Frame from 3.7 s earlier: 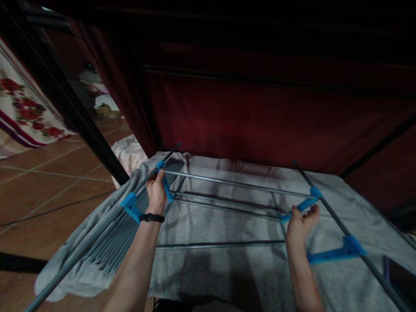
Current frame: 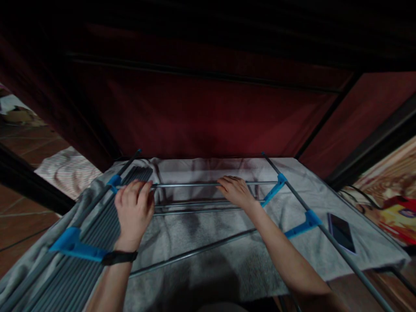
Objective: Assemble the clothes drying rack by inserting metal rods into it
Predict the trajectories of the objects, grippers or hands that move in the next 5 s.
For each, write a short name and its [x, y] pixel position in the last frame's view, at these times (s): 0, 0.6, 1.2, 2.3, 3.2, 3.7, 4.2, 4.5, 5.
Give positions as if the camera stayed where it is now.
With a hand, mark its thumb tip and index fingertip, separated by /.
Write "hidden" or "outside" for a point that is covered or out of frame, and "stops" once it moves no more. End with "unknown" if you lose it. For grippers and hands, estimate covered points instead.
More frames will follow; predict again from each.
drying rack frame with blue connectors: [203, 206] [204, 207] [201, 208] [200, 208] [202, 208] [199, 210] [200, 210] [194, 213] [193, 212]
left hand: [154, 198]/[152, 188] [151, 192]/[161, 181] [152, 191]/[161, 182] [150, 192]/[159, 183] [149, 191]/[159, 181] [131, 195]/[129, 186] [118, 194]/[115, 191] [118, 194]/[95, 201] [118, 192]/[105, 192]
right hand: [218, 187]/[218, 188] [291, 175]/[288, 171] [279, 184]/[276, 173] [275, 183]/[274, 181] [274, 184]/[273, 182] [270, 185]/[270, 181] stops

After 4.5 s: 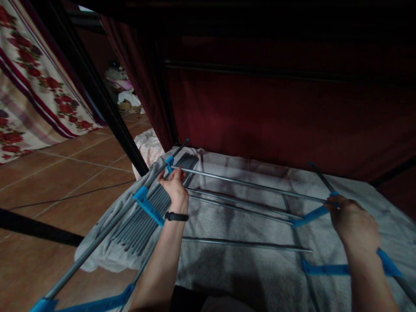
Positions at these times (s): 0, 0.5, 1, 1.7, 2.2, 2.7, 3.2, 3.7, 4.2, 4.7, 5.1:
silver metal rod: [237, 244] [237, 244] [237, 244] [237, 244] [237, 244] [237, 244] [237, 244] [237, 244] [237, 244] [235, 243] [230, 236]
left hand: [179, 169]/[164, 171] [180, 168]/[172, 166] [180, 168]/[171, 166] [180, 167]/[170, 165] [180, 167]/[169, 166] [180, 167]/[170, 171] [181, 166]/[171, 164] [181, 166]/[173, 162] [202, 209]/[205, 202] [218, 245]/[224, 243] [213, 236]/[215, 236]
right hand: [329, 201]/[331, 200] [329, 202]/[330, 200] [329, 202]/[330, 200] [330, 203]/[331, 197] [329, 202]/[341, 191] [325, 201]/[337, 192] [325, 200]/[334, 199] [320, 201]/[334, 199] [313, 206]/[319, 192] [270, 257]/[262, 242] [278, 251]/[272, 239]

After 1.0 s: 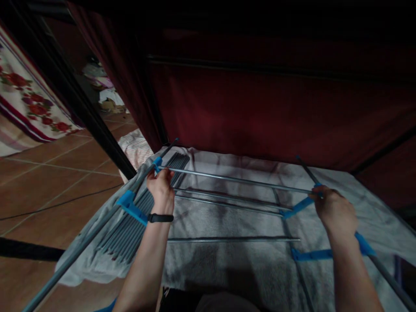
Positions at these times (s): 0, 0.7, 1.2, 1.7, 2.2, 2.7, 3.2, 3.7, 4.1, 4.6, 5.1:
silver metal rod: [228, 240] [228, 240] [228, 240] [228, 240] [228, 240] [228, 240] [228, 240] [228, 240] [222, 234] [224, 233] [228, 232]
left hand: [168, 169]/[157, 167] [168, 167]/[156, 166] [168, 167]/[155, 167] [168, 168]/[157, 172] [168, 167]/[157, 165] [168, 166]/[159, 163] [193, 209]/[196, 202] [211, 243]/[217, 240] [205, 235]/[208, 235] [204, 236]/[207, 235] [202, 232]/[206, 231]
right hand: [312, 192]/[313, 190] [313, 193]/[314, 188] [312, 192]/[323, 182] [309, 192]/[319, 183] [309, 191]/[316, 189] [305, 192]/[316, 189] [298, 198]/[303, 184] [262, 249]/[254, 236] [268, 242]/[263, 231] [273, 235]/[271, 231] [273, 234]/[273, 237]

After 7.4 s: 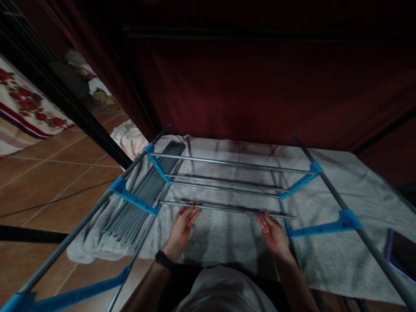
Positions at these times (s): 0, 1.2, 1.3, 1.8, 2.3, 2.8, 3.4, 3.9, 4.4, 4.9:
silver metal rod: [226, 208] [161, 185] [154, 177] [187, 115] [238, 198] [241, 212] [228, 229] [224, 232] [217, 230] [214, 228]
left hand: [195, 207]/[190, 208] [220, 204]/[218, 198] [217, 202]/[216, 196] [201, 193]/[201, 184] [209, 205]/[215, 202] [213, 213]/[223, 210] [210, 232]/[223, 226] [210, 239]/[222, 231] [202, 237]/[215, 227] [200, 235]/[210, 225]
right hand: [266, 216]/[270, 217] [237, 211]/[235, 213] [234, 212]/[230, 217] [239, 218]/[238, 218] [246, 219]/[246, 219] [247, 221]/[247, 220] [247, 225]/[248, 223] [248, 239]/[248, 234] [258, 231]/[255, 229] [257, 229]/[257, 228]

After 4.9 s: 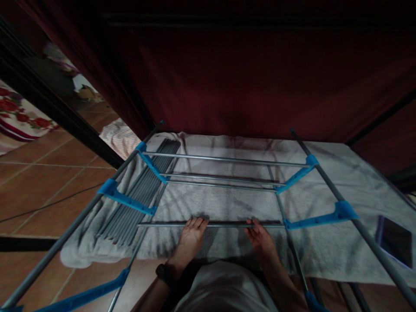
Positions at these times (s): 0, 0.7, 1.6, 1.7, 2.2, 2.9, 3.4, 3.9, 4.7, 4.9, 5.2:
silver metal rod: [212, 225] [215, 221] [215, 221] [215, 221] [216, 221] [216, 221] [215, 220] [215, 220] [219, 212] [221, 209] [223, 206]
left hand: [199, 233]/[208, 222] [197, 222]/[204, 218] [198, 223]/[204, 220] [198, 223]/[203, 220] [198, 223]/[205, 220] [199, 222]/[205, 219] [197, 221]/[204, 218] [194, 220]/[199, 218] [199, 215]/[204, 213] [200, 212]/[205, 209] [190, 207]/[195, 203]
right hand: [255, 223]/[255, 222] [263, 226]/[263, 222] [263, 223]/[261, 222] [263, 222]/[261, 222] [262, 222]/[260, 221] [260, 223]/[260, 222] [260, 222]/[262, 226] [259, 223]/[263, 226] [263, 213]/[265, 214] [265, 211]/[265, 212] [263, 211]/[265, 211]

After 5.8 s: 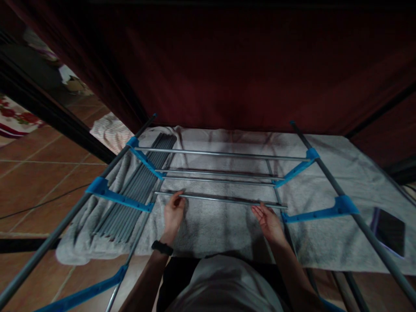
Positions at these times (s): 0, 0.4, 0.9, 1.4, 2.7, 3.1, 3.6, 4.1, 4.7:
silver metal rod: [220, 199] [218, 201] [218, 201] [218, 202] [218, 202] [218, 202] [219, 201] [218, 201] [201, 197]
left hand: [184, 199]/[182, 194] [175, 194]/[172, 199] [169, 197]/[171, 195] [175, 195]/[173, 200] [175, 195]/[173, 199] [176, 194]/[174, 199] [176, 195]/[174, 199] [177, 196]/[173, 200] [162, 191]/[159, 191]

